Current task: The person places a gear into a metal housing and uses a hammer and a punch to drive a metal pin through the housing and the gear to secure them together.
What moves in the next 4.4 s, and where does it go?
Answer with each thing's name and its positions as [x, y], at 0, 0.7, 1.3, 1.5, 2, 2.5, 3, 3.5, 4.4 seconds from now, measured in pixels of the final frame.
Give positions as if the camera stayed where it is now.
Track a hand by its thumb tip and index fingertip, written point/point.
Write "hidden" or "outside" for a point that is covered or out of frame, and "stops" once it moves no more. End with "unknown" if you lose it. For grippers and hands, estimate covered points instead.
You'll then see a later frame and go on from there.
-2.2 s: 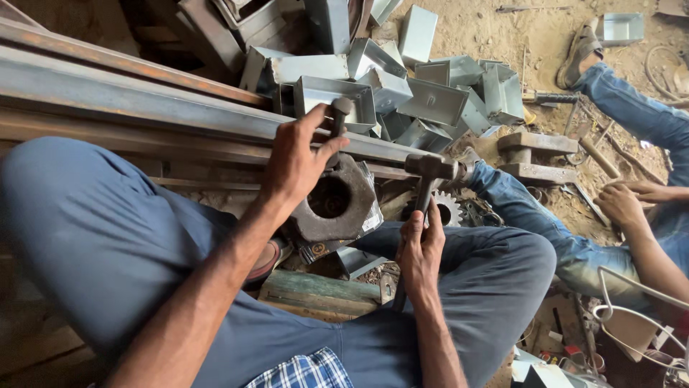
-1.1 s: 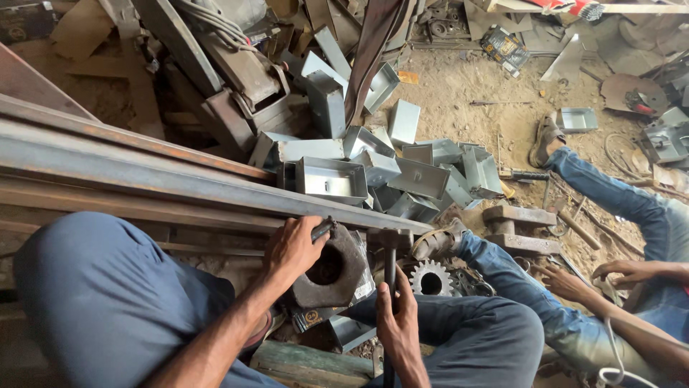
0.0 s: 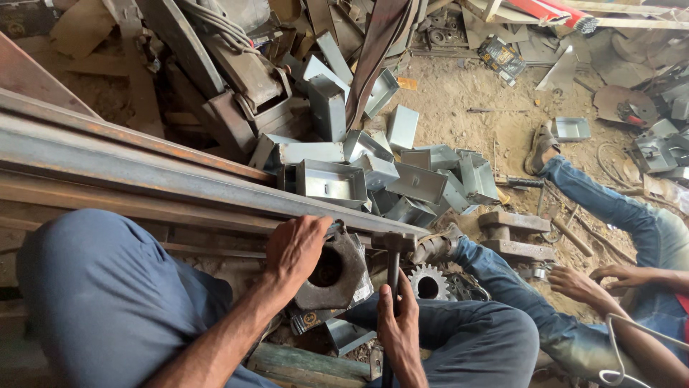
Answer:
steel hammer with dark handle: [393, 269] [391, 269] [390, 270] [389, 269] [379, 272] [376, 271] [377, 270] [376, 270] [383, 265]
steel punch with mushroomed head: [329, 232] [326, 236] [327, 235] [326, 235] [327, 234] [324, 235] [322, 232] [323, 233] [328, 195]
left hand: [318, 226]/[320, 225] [314, 230]/[317, 230] [316, 231]/[317, 229] [316, 232]/[317, 230] [314, 230]/[315, 231] [315, 232]/[314, 232] [318, 237]/[317, 227] [321, 240]/[316, 228] [342, 198]/[334, 180]

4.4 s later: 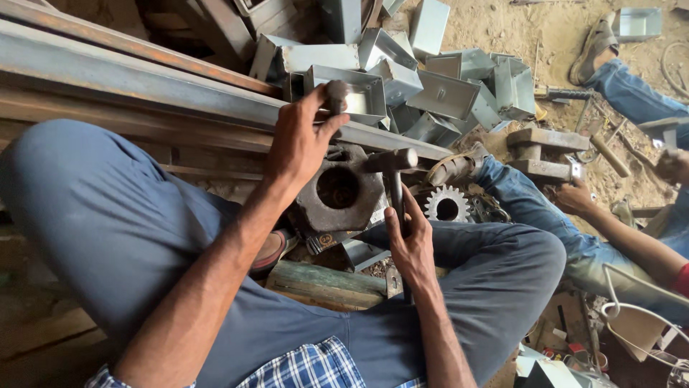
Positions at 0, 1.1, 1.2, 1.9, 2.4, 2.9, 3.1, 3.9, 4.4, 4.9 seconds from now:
steel punch with mushroomed head: [334, 112] [348, 124] [349, 125] [349, 131] [355, 145] [355, 153] [357, 154] [336, 121] [339, 112] [343, 115]
left hand: [350, 116]/[341, 93] [363, 132]/[352, 114] [362, 134]/[352, 114] [365, 139]/[354, 117] [359, 152]/[353, 136] [342, 155]/[354, 131] [341, 158]/[355, 139] [347, 132]/[339, 117] [348, 124]/[338, 105] [348, 129]/[343, 104]

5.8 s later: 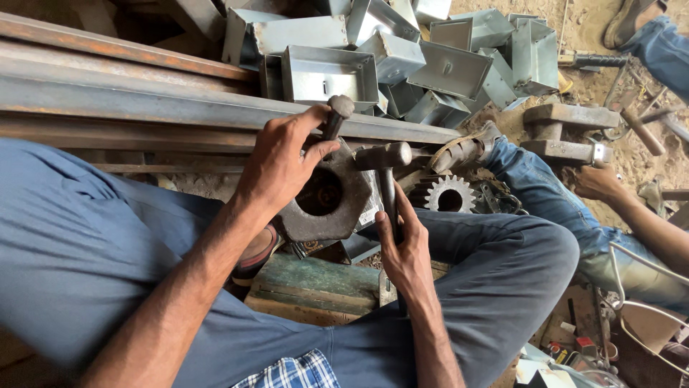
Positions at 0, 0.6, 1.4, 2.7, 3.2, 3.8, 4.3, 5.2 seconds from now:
steel hammer with dark handle: [386, 190] [384, 188] [388, 227] [379, 216] [402, 232] [375, 214] [398, 224] [401, 237]
steel punch with mushroomed head: [333, 125] [333, 134] [332, 171] [326, 164] [326, 165] [322, 161] [329, 164] [320, 158]
left hand: [338, 147]/[333, 117] [338, 153]/[336, 124] [339, 177]/[344, 156] [334, 171]/[336, 148] [330, 171]/[331, 147] [330, 166]/[334, 149] [329, 169]/[330, 147] [327, 163]/[325, 153]
right hand: [377, 210]/[393, 176] [377, 209]/[392, 177] [378, 244]/[393, 205] [372, 248]/[386, 201] [392, 253]/[414, 215] [369, 247]/[382, 204] [387, 246]/[406, 207] [389, 258]/[414, 223]

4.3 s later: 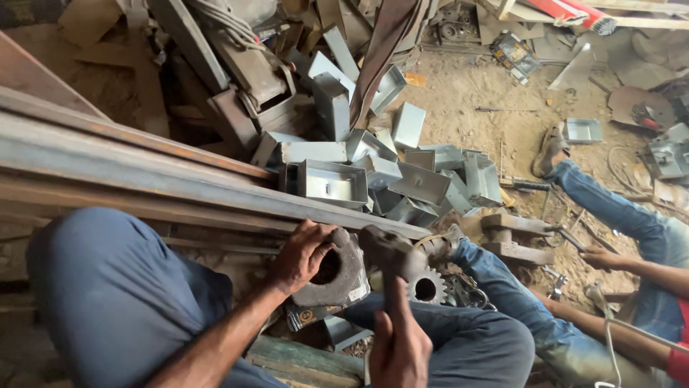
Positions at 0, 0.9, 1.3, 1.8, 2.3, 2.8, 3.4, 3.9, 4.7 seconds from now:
steel hammer with dark handle: [393, 289] [395, 300] [393, 287] [401, 276] [409, 270] [399, 264] [399, 262] [398, 266] [407, 279]
steel punch with mushroomed head: [333, 239] [325, 235] [328, 236] [333, 236] [300, 210] [310, 216] [312, 216] [319, 228] [311, 193]
left hand: [333, 244]/[334, 226] [331, 239]/[330, 231] [333, 241]/[338, 227] [336, 239]/[337, 222] [311, 217]/[313, 212] [322, 221]/[320, 217] [320, 224]/[322, 216] [327, 230]/[327, 220] [329, 205]/[315, 203]
right hand: [384, 308]/[399, 275] [385, 320]/[405, 288] [383, 306]/[399, 272] [390, 297]/[409, 259] [402, 291]/[424, 256] [392, 283]/[410, 251] [392, 281]/[410, 249] [391, 287]/[407, 255] [400, 301]/[418, 269]

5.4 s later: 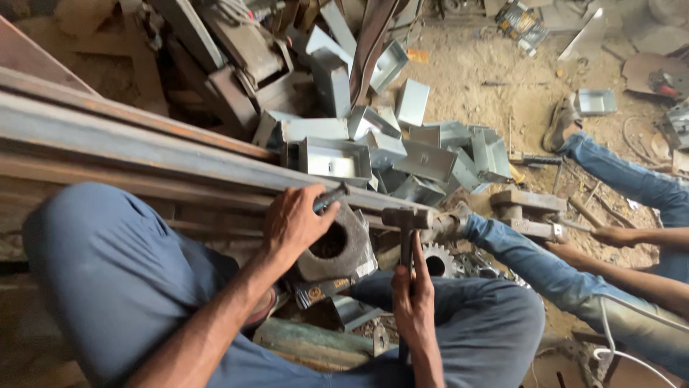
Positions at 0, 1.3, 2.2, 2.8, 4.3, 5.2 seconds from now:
steel hammer with dark handle: [407, 246] [414, 246] [414, 243] [412, 243] [366, 245] [408, 254]
steel punch with mushroomed head: [326, 200] [335, 173] [337, 185] [338, 186] [335, 214] [317, 193]
left hand: [335, 205]/[321, 197] [340, 185]/[331, 175] [348, 198]/[339, 178] [348, 200]/[339, 180] [342, 218]/[343, 202] [326, 195]/[321, 180]
right hand: [400, 266]/[418, 233] [406, 265]/[424, 234] [406, 261]/[424, 230] [403, 260]/[422, 230] [363, 273]/[372, 226] [398, 273]/[422, 242]

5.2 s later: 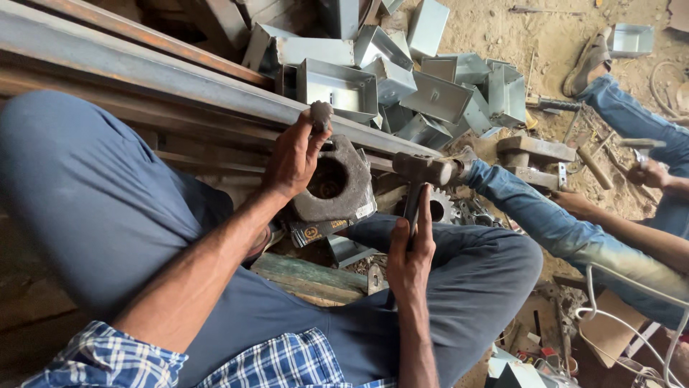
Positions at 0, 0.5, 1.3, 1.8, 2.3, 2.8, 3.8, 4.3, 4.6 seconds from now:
steel hammer with dark handle: [415, 199] [413, 203] [420, 208] [422, 211] [423, 209] [425, 210] [436, 197] stops
steel punch with mushroomed head: [320, 127] [334, 136] [314, 110] [334, 129] [345, 144] [348, 161] [324, 111] [328, 115] [330, 117]
left hand: [329, 129]/[325, 113] [339, 146]/[335, 128] [332, 136]/[303, 80] [336, 145]/[334, 121] [333, 151]/[338, 125] [329, 155]/[342, 147] [338, 129]/[333, 115] [336, 136]/[332, 114] [338, 141]/[333, 113]
right hand: [402, 218]/[431, 188] [399, 224]/[426, 192] [408, 227]/[435, 197] [408, 230]/[436, 201] [410, 227]/[437, 200] [409, 227]/[440, 200] [422, 216]/[451, 187] [419, 210]/[450, 184] [421, 210]/[452, 184]

